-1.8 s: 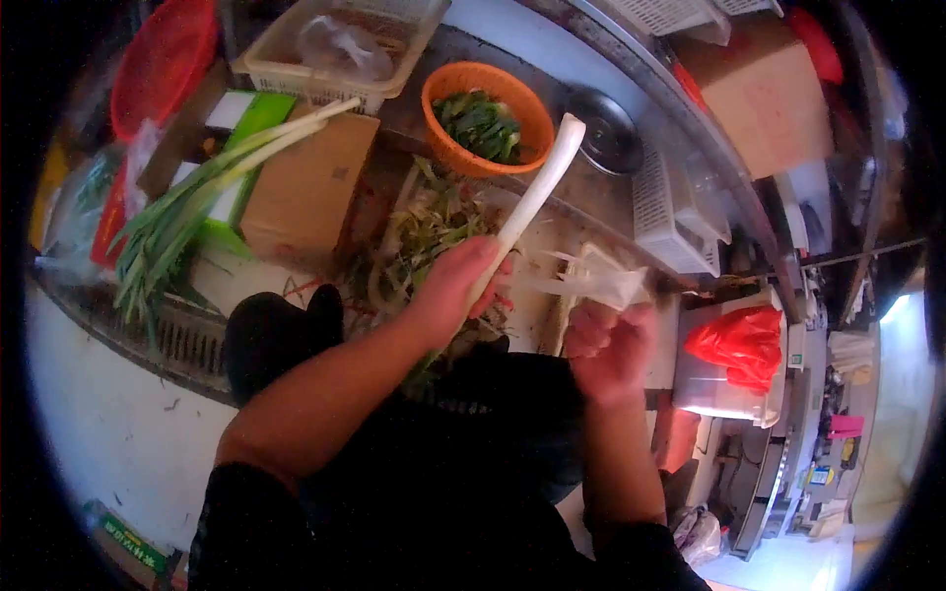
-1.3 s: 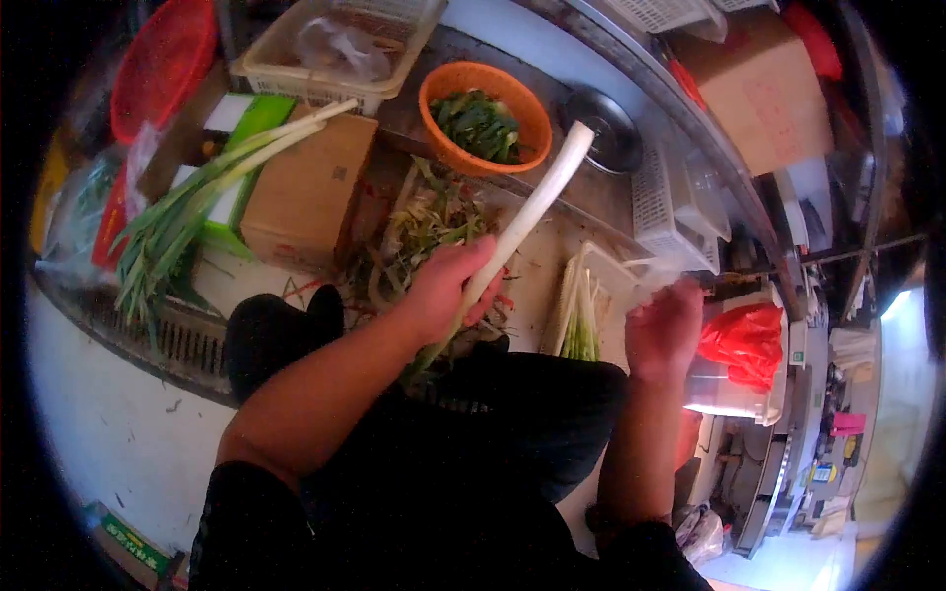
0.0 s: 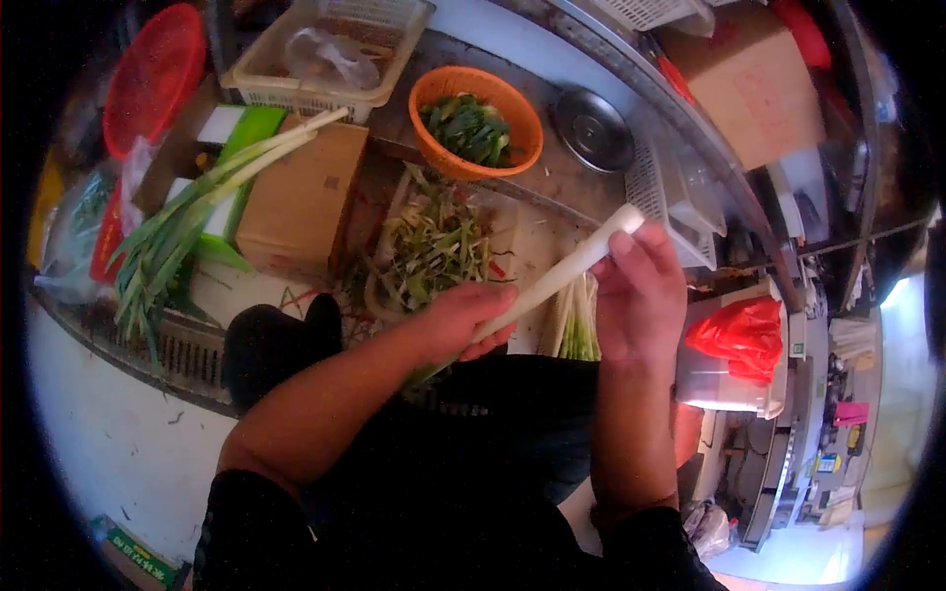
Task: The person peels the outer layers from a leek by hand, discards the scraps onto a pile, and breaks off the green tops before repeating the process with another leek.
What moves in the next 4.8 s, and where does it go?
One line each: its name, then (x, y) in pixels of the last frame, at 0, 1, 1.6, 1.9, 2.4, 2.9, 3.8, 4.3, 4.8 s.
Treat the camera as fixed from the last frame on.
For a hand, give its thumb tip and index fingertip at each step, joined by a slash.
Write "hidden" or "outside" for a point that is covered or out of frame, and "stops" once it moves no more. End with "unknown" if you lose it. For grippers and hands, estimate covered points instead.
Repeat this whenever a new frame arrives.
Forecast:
leek with white stalk: (525, 301) (534, 315) (522, 310) (523, 309) (535, 314) (538, 315) (535, 319) (535, 322) (542, 336)
left hand: (511, 289)/(503, 334) (522, 313)/(515, 337) (533, 334)/(495, 318) (531, 331)/(491, 316) (529, 338)/(528, 306) (533, 336)/(521, 326) (537, 336)/(530, 311) (524, 324)/(517, 313) (483, 263)/(477, 234)
right hand: (622, 241)/(633, 224) (667, 265)/(662, 238) (639, 260)/(647, 243) (696, 240)/(677, 250) (666, 269)/(660, 241) (597, 292)/(609, 269) (587, 287)/(575, 281) (589, 289)/(582, 278) (636, 280)/(614, 258)

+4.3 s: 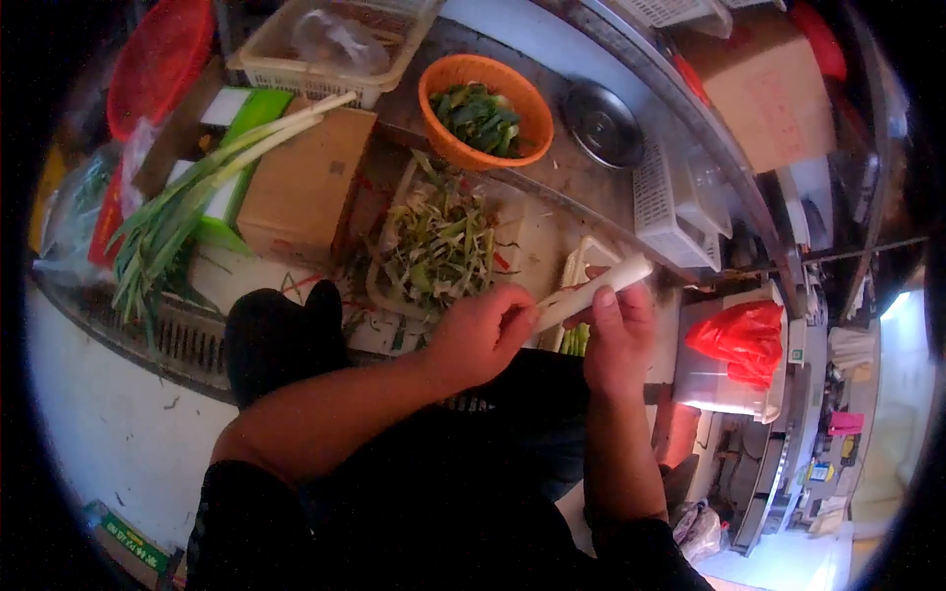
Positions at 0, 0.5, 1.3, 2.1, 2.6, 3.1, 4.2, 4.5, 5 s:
leek with white stalk: (544, 318) (550, 332) (398, 151) (397, 116) (390, 114) (372, 113) (416, 119) (437, 115) (363, 122)
bunch of green leek tops: hidden hidden (474, 316) (440, 306) (413, 315) (397, 339) (412, 316) (399, 322) (446, 338)
left hand: (532, 319)/(525, 308) (491, 255)/(486, 225) (405, 141)/(432, 121) (442, 162)/(446, 153) (419, 149)/(427, 157) (405, 150)/(425, 170) (456, 178)/(448, 181) (456, 196)/(452, 201) (395, 139)/(404, 158)
right hand: (602, 286)/(594, 274) (649, 280)/(626, 256) (463, 312)/(472, 273) (426, 251)/(444, 224) (418, 249)/(443, 243) (438, 291)/(446, 266) (431, 280)/(435, 259) (442, 317)/(445, 292) (417, 317)/(418, 311)

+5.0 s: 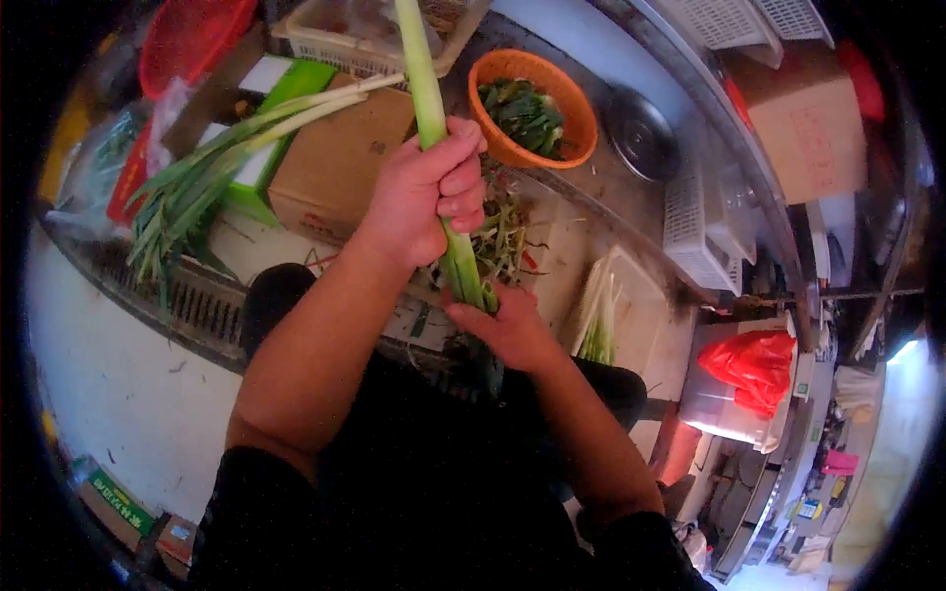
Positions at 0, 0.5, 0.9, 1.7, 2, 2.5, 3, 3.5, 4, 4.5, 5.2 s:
leek with white stalk: (427, 100) (455, 108) (490, 126) (483, 117) (417, 97) (648, 124) (696, 315) hidden hidden hidden hidden
bunch of green leek tops: (482, 332) (481, 336) (468, 341) (478, 341) (515, 345) (649, 290) (656, 448) (682, 366) (590, 292) (568, 290) (572, 330)
left hand: (466, 122)/(472, 143) (494, 164)/(490, 177) (525, 203)/(516, 211) (508, 172)/(501, 181) (490, 151)/(483, 157) (550, 251)/(536, 212) (540, 279)/(533, 246) (545, 288)/(531, 260) (579, 340)/(586, 262) (551, 312)/(553, 289) (560, 345)/(541, 331)
right hand: (455, 308)/(455, 301) (454, 323)/(473, 327) (447, 340)/(468, 335) (477, 351)/(479, 341) (502, 348)/(509, 339) (643, 267)/(660, 248) (673, 407)/(675, 403) (686, 337)/(699, 327) (617, 252)/(619, 231) (587, 256)/(589, 235) (628, 245)/(612, 271)

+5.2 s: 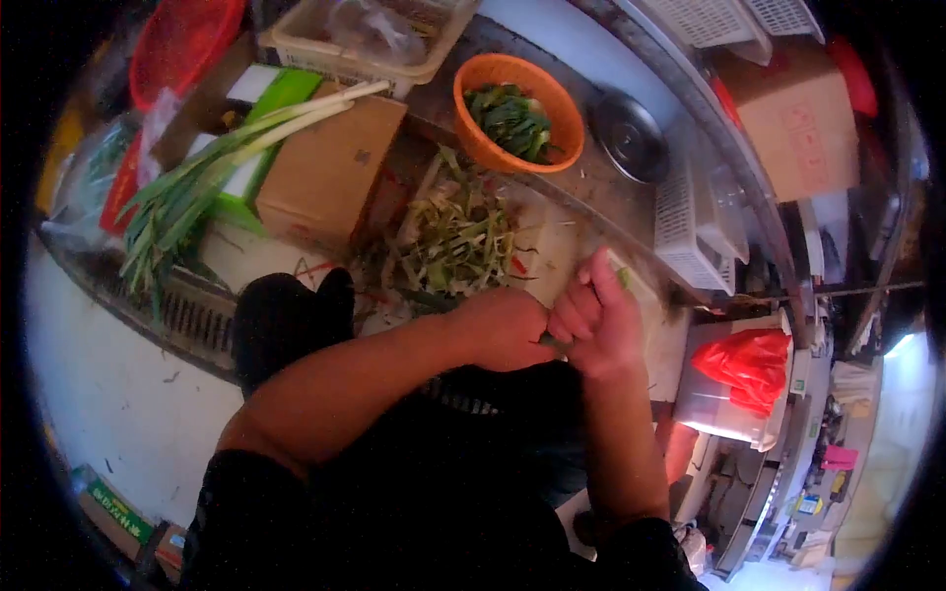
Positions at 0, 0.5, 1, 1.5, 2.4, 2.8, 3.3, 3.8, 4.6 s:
bunch of green leek tops: (554, 340) (562, 332) (539, 297) (549, 290) (565, 339) (637, 313) (549, 296) (582, 312) (605, 329)
left hand: (544, 355)/(525, 341) (544, 368)/(533, 358) (542, 259)/(554, 277) (562, 290)/(560, 283) (549, 362)/(538, 353) (545, 305)/(548, 316) (541, 260)/(560, 287) (536, 338)/(524, 347) (533, 400)/(523, 388)
right hand: (609, 253)/(593, 280) (548, 287)/(547, 301) (547, 307)/(550, 296) (557, 284)/(564, 278) (615, 275)/(598, 298) (610, 307)/(614, 307) (526, 293)/(532, 288) (611, 290)/(601, 271) (586, 344)/(593, 345)

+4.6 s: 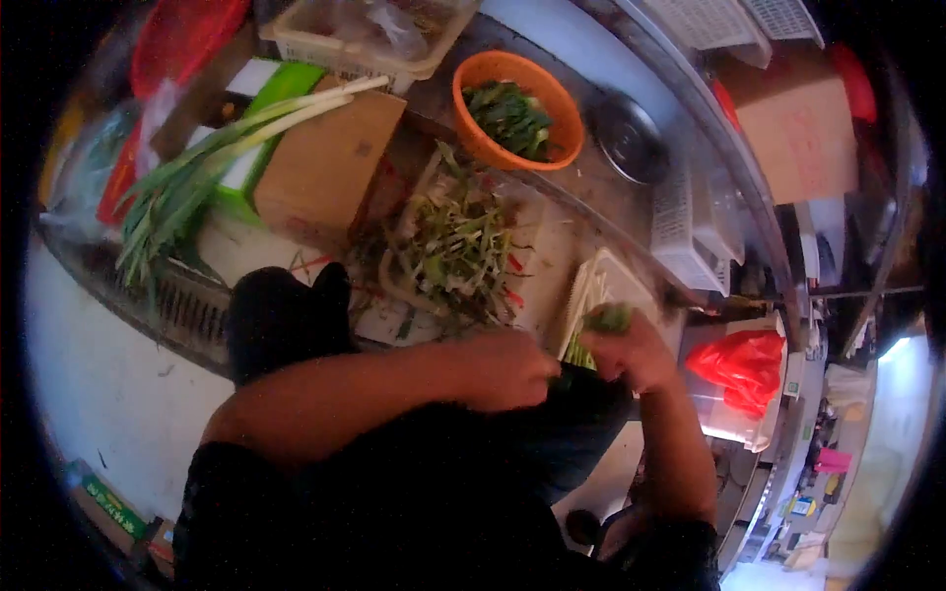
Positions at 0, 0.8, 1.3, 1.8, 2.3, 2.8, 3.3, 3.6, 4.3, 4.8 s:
bunch of green leek tops: (603, 325) (585, 307) (562, 417) (572, 283) (505, 113) stops
leek with long green leaves: (260, 121) (260, 121) (260, 121) (260, 121) (260, 121) (260, 121) (253, 124) (247, 125) (580, 119) (601, 236)
left hand: (532, 394)/(522, 382) (545, 325)/(532, 340) (517, 464)/(497, 454) (514, 302)/(523, 285) (497, 321)/(492, 318) (392, 167)/(387, 148) (241, 130)/(242, 116) (222, 135)/(224, 124) (628, 223)/(633, 198) (572, 328)/(598, 254)
right hand: (585, 337)/(592, 339) (613, 274)/(586, 263) (557, 440)/(547, 420) (589, 259)/(571, 254) (548, 156)/(540, 160) (604, 345)/(611, 344) (611, 366)/(612, 367) (611, 361)/(611, 363) (580, 362)/(618, 319) (568, 313)/(595, 280)

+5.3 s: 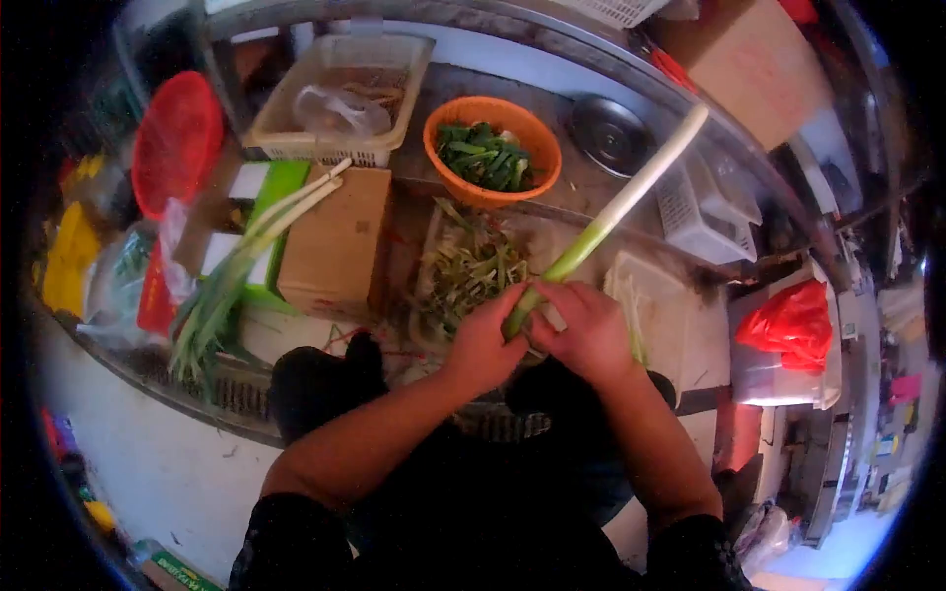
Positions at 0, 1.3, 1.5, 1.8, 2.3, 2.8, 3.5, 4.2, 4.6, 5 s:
leek with long green leaves: (573, 254) (535, 256) (526, 251) (545, 255) (563, 258) (561, 266) (567, 279) (563, 279) (551, 270) (531, 268)
left hand: (526, 333)/(521, 282) (509, 329)/(497, 287) (501, 323)/(488, 284) (514, 325)/(499, 295) (524, 332)/(514, 307) (510, 308)/(508, 309) (510, 306)/(515, 314) (513, 311)/(523, 315) (537, 341)/(522, 319) (509, 331)/(506, 300)
right hand: (540, 318)/(542, 283) (670, 290)/(677, 288) (705, 310)/(709, 308) (551, 318)/(556, 299) (534, 315)/(533, 312) (533, 323)/(537, 316) (527, 340)/(534, 329) (510, 347)/(524, 321) (532, 330)/(534, 321) (526, 340)/(530, 326)

